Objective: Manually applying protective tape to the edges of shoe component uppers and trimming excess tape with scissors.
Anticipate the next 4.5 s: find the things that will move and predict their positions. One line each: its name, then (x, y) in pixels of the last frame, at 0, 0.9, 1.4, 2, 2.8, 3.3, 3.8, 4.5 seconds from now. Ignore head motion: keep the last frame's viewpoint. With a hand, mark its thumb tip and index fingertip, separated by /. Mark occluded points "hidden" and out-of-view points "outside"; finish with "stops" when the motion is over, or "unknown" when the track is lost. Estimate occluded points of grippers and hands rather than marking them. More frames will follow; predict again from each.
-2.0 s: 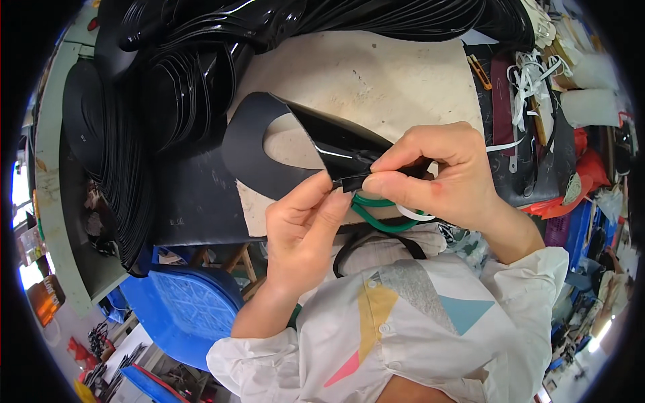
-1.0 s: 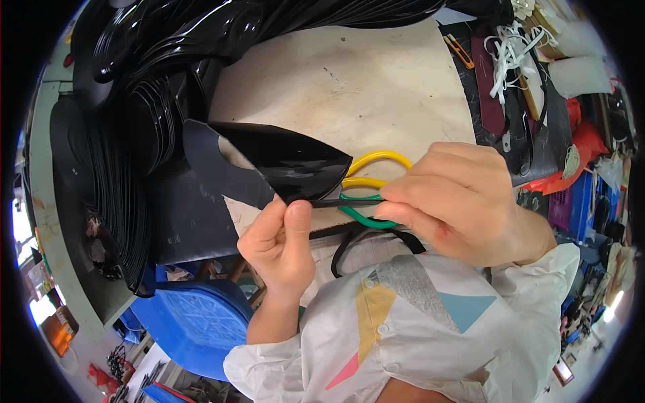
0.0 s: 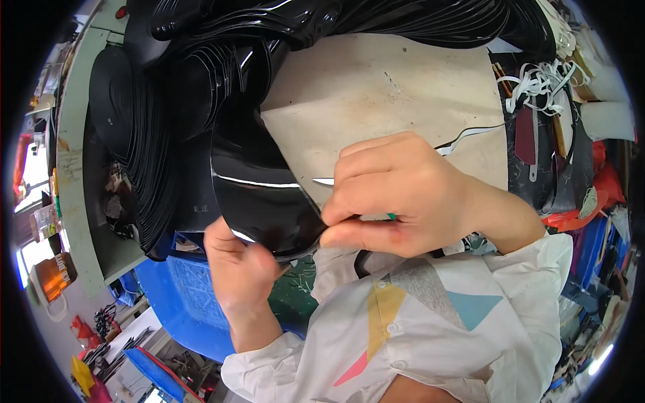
yellow and green handled scissors: (363, 191) (391, 182) (402, 225) (404, 215) (392, 183) stops
glossy black shoe upper: (257, 186) (261, 184) (267, 186) (264, 184) (111, 93) stops
glossy black shoe upper: hidden hidden hidden hidden outside outside (270, 39) (300, 148)
black tape strip with white backing: (443, 148) (392, 126) (392, 122) (383, 110) (402, 74) (395, 132) (466, 119) (371, 177)
left hand: (287, 243)/(274, 203) (275, 216)/(267, 173) (291, 218)/(284, 178) (306, 208)/(295, 181) (137, 123)/(130, 126) unknown
right hand: (338, 229)/(343, 216) (429, 202)/(429, 180) (407, 289)/(422, 221) (395, 259)/(431, 218) (359, 139)/(348, 120) (393, 133)/(405, 123) (465, 118)/(473, 109) (384, 189)/(391, 177)

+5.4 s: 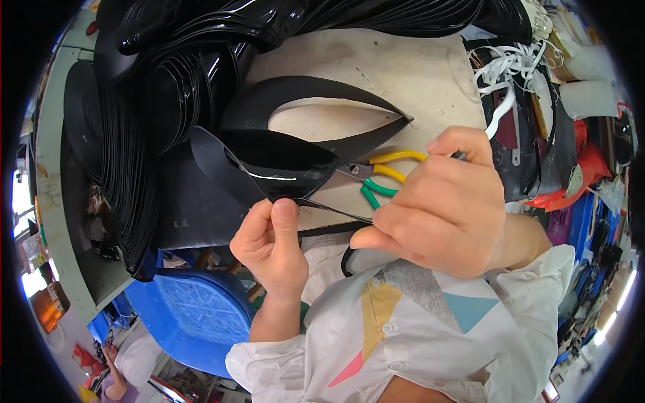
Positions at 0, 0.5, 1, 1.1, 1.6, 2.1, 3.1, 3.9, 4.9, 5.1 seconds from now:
yellow and green handled scissors: (369, 173) (369, 173) (369, 173) (369, 173) (369, 173) (369, 173) (372, 215) (352, 190) (362, 185) (362, 185)
glossy black shoe upper: (264, 166) (259, 185) (257, 191) (258, 196) (226, 222) (231, 188) (240, 193) (82, 122) (113, 120) (107, 124)
glossy black shoe upper: (317, 113) (317, 113) (317, 113) (317, 113) (346, 53) (365, 89) stops
black tape strip with white backing: (348, 215) (329, 208) (394, 144) (400, 143) (360, 164) (346, 122) (348, 118) (356, 140) stops
nested stack of black shoe uppers: (113, 176) (113, 176) (113, 176) (113, 176) (113, 176) (113, 176) (113, 176) (113, 176) (131, 205) (124, 210)
left hand: (279, 197)/(292, 223) (261, 229)/(282, 241) (292, 236)/(266, 190) (271, 241)/(261, 197) (260, 258)/(238, 228) (252, 206)/(238, 172) (254, 212)/(256, 176) (115, 152)/(108, 156) (171, 263)/(133, 264) (164, 266)/(127, 266)
right hand: (368, 228)/(396, 219) (349, 201)/(373, 184) (325, 232)/(343, 226) (326, 244)/(343, 240) (403, 32)/(408, 21) (422, 199)/(416, 181) (367, 263)/(395, 214) (352, 208)/(332, 185) (137, 189)/(143, 162) (135, 194)/(133, 164)

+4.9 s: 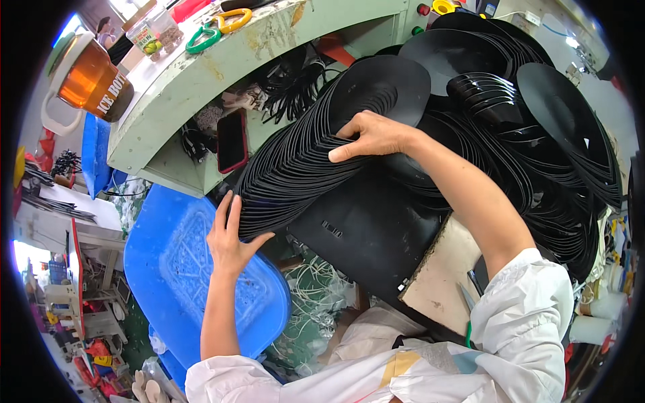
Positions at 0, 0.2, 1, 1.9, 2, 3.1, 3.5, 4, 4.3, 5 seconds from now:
glossy black shoe upper: (518, 268) (518, 268) (518, 268) (518, 268) (518, 268) (475, 283) (475, 284) (465, 271) (463, 273) (473, 284)
nested stack of black shoe uppers: (307, 161) (307, 158) (348, 147) hidden hidden (349, 150) stops
left hand: (271, 236)/(242, 197) (272, 235)/(241, 194) (307, 213)/(298, 181) (555, 258)/(539, 254) (556, 258)/(543, 257) (480, 325)/(484, 318) (487, 326)/(487, 324) (477, 302)/(456, 318) (469, 300)/(448, 319) (458, 312)/(459, 316)
right hand: (338, 163)/(346, 146) (336, 166)/(347, 140) (509, 198)/(501, 184) (563, 309)/(565, 311) (577, 315)/(577, 316) (505, 331)/(507, 329) (499, 326)/(501, 325) (496, 335)/(510, 324) (493, 336)/(507, 329) (496, 319)/(495, 314)

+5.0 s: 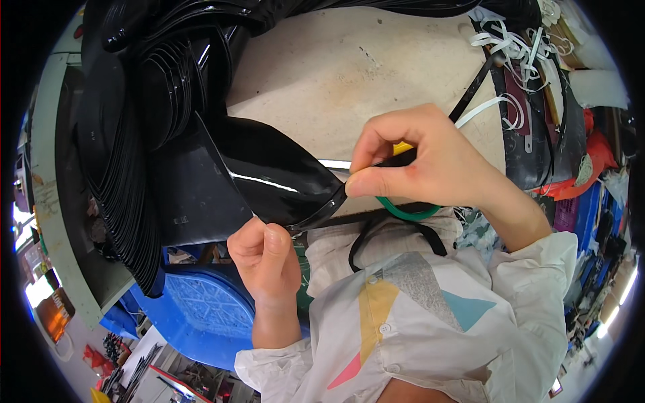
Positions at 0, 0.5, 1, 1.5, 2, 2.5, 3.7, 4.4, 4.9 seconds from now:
yellow and green handled scissors: (381, 173) (381, 173) (381, 173) (420, 191) (395, 207) (400, 197) (372, 186) stops
glossy black shoe upper: (262, 176) (248, 183) (238, 169) (234, 175) (234, 179) (250, 173) (101, 109) stops
black tape strip with white backing: (459, 109) (432, 105) (392, 89) (375, 95) (382, 93) (376, 89) (422, 46) (459, 65) (428, 140)
left hand: (265, 233)/(288, 226) (285, 225)/(262, 193) (290, 185)/(274, 173) (258, 197)/(246, 161) (279, 200)/(260, 177) (302, 199)/(285, 182) unknown
right hand: (359, 189)/(364, 174) (337, 223)/(337, 208) (493, 91)/(494, 78) (429, 207)/(440, 176) (392, 264)/(419, 209) (391, 246)/(420, 200) (352, 144)/(354, 132) (439, 83)/(440, 76) (386, 160)/(397, 152)

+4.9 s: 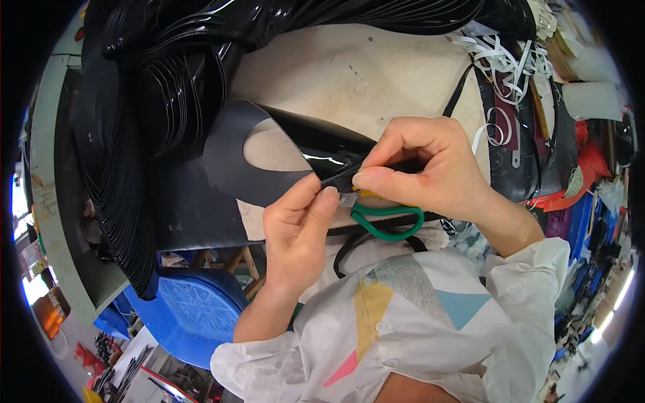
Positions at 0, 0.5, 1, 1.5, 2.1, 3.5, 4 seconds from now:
yellow and green handled scissors: (355, 200) (355, 200) (355, 200) (355, 200) (355, 200) (377, 227) (384, 218)
glossy black shoe upper: (282, 156) (276, 157) (282, 156) (279, 178) (233, 213) (227, 210) (213, 225)
black tape strip with white backing: (408, 164) (399, 172) (475, 128) (401, 157) (383, 123) (349, 130) (334, 125)
left hand: (332, 189)/(345, 187) (343, 199)/(347, 201) (309, 187)/(308, 227) (272, 233)/(294, 235) (243, 260)/(243, 209) (249, 230)/(248, 194) (274, 243)/(256, 220)
right hand: (367, 182)/(378, 175) (358, 187)/(366, 182) (392, 213)/(407, 197) (359, 194)/(361, 184) (316, 262)/(320, 247) (383, 276)/(400, 221) (374, 254)/(407, 218)

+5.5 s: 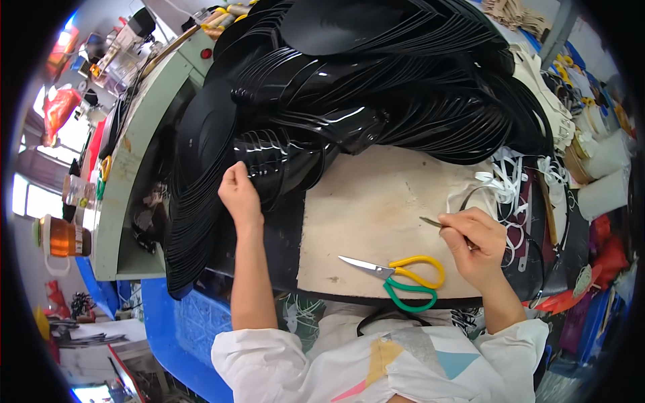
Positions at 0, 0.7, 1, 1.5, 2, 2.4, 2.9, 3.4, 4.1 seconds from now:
glossy black shoe upper: (267, 156) (272, 156) (270, 190) (325, 217) (332, 239) (331, 243) (311, 244) (308, 252) (301, 258)
black tape strip with white backing: (462, 227) (394, 178) (325, 192) (428, 220) (393, 257) (392, 258) (413, 220) (388, 252) (393, 229)
left hand: (241, 162)/(249, 164) (272, 162)/(274, 170) (258, 212)/(271, 211) (332, 244)/(339, 241) (350, 269)/(359, 251) (356, 274)/(360, 263) (317, 268)/(319, 291) (298, 281)/(314, 278) (317, 286)/(311, 264)
right hand: (441, 229)/(443, 220) (302, 159)/(312, 159) (300, 204)/(314, 189) (390, 221)/(393, 211) (375, 264)/(380, 260) (370, 266)/(377, 263) (368, 288)/(383, 278) (363, 270)/(369, 265) (345, 287)/(352, 277)

